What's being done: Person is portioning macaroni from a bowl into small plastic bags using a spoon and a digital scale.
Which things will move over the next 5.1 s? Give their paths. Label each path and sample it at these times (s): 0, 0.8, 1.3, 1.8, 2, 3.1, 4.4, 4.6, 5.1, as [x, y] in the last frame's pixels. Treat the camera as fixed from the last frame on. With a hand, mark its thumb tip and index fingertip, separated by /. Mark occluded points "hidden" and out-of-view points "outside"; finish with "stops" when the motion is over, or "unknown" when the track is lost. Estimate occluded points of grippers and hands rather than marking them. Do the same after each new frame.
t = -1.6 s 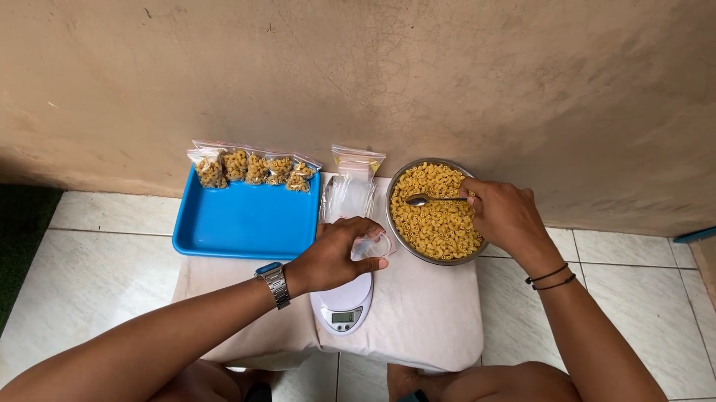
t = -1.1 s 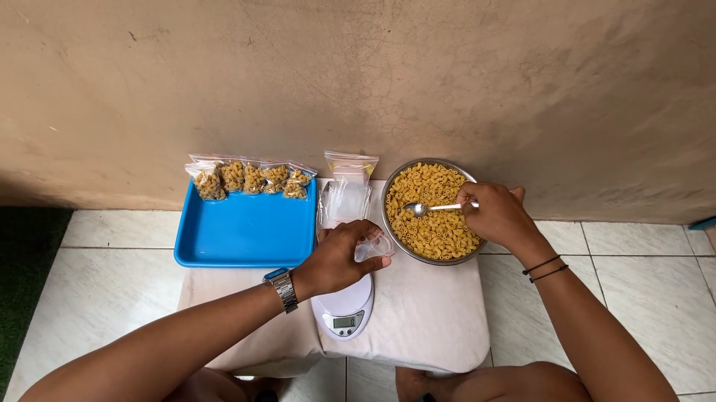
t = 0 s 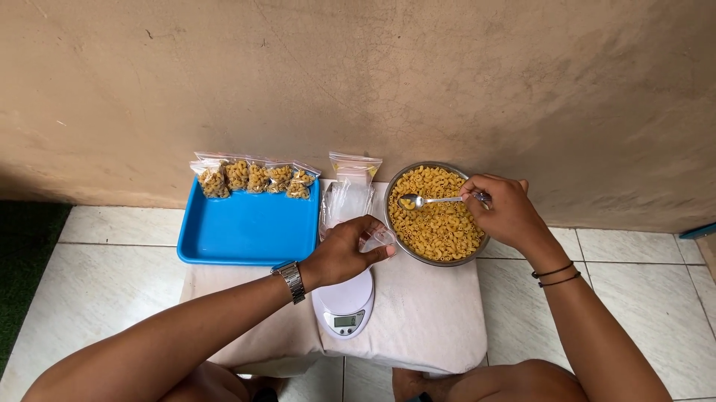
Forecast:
metal spoon: [441, 200] [440, 221] [444, 229] [456, 225] [454, 221] [444, 216] [442, 207] [429, 216] [445, 236]
right hand: [472, 201]/[463, 202] [473, 221]/[462, 233] [467, 227]/[472, 237] [478, 227]/[488, 235] [476, 223]/[487, 234] [471, 220]/[457, 221] [469, 213]/[462, 214] [457, 219]/[452, 221] [475, 231]/[471, 247]

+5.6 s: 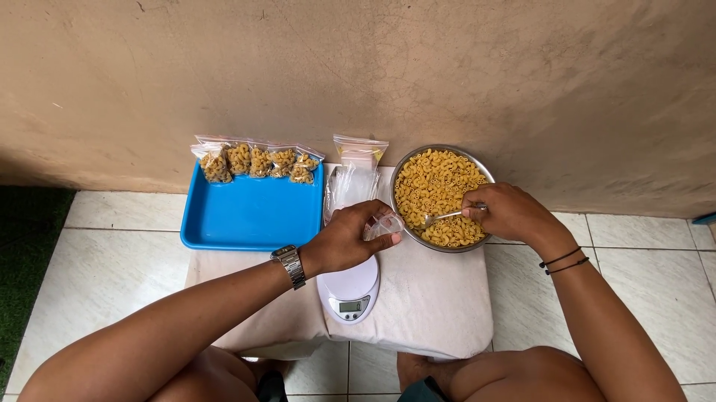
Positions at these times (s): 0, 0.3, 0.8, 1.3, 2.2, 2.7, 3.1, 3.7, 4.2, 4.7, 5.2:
metal spoon: [452, 214] [461, 212] [468, 199] [437, 194] [455, 208] [460, 200] [434, 200] [453, 200] [458, 197] [436, 200] [452, 200]
right hand: [475, 215]/[474, 222] [483, 214]/[485, 219] [493, 204]/[497, 210] [467, 201]/[464, 201] [478, 211]/[483, 220] [487, 205]/[493, 213] [464, 204]/[466, 208] [484, 202]/[467, 197] [487, 200]/[480, 205] [470, 202]/[463, 205] [485, 205]/[472, 203]

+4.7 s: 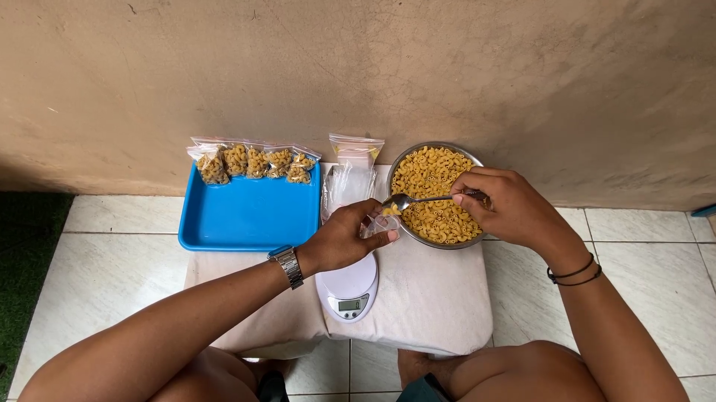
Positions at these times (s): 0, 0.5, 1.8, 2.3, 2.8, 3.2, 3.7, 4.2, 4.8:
metal spoon: [433, 199] [449, 199] [431, 194] [450, 198] [449, 201] [455, 192] [451, 182] [450, 201] [458, 193]
right hand: [466, 200]/[459, 204] [482, 203]/[470, 202] [469, 195]/[461, 203] [484, 203]/[466, 198] [485, 205]/[465, 204] [492, 199]/[478, 203] [491, 194]/[481, 196] [486, 207]/[465, 206] [490, 202]/[482, 206]

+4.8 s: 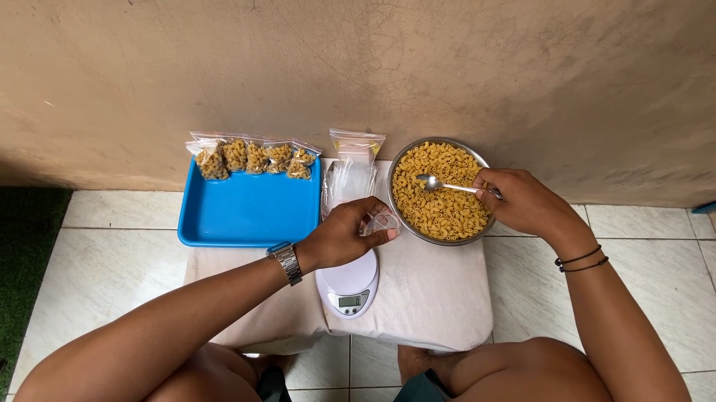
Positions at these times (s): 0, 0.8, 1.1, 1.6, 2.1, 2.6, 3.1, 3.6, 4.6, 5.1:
metal spoon: [458, 188] [455, 186] [453, 199] [460, 190] [434, 198] [448, 195] [452, 219] [460, 211] [451, 212] [457, 216]
right hand: [490, 197]/[481, 201] [492, 196]/[486, 197] [490, 207]/[472, 206] [493, 198]/[485, 203] [473, 207]/[464, 214] [486, 203]/[471, 208] [481, 218]/[477, 230] [488, 212]/[479, 219] [482, 210]/[478, 226] [482, 216]/[480, 226]

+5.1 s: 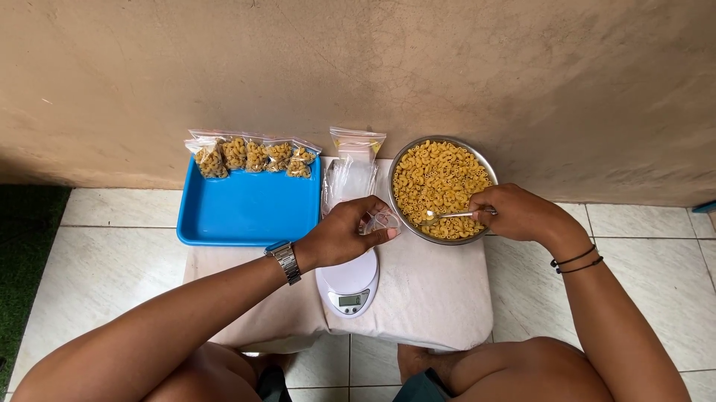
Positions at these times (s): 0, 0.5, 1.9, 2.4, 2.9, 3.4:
metal spoon: [458, 214] [465, 205] [452, 214] [464, 204] [435, 198] [452, 204]
right hand: [483, 215]/[481, 225] [492, 207]/[488, 211] [480, 215]/[484, 231] [492, 210]/[502, 223] [468, 202]/[465, 208] [486, 208]/[459, 208]

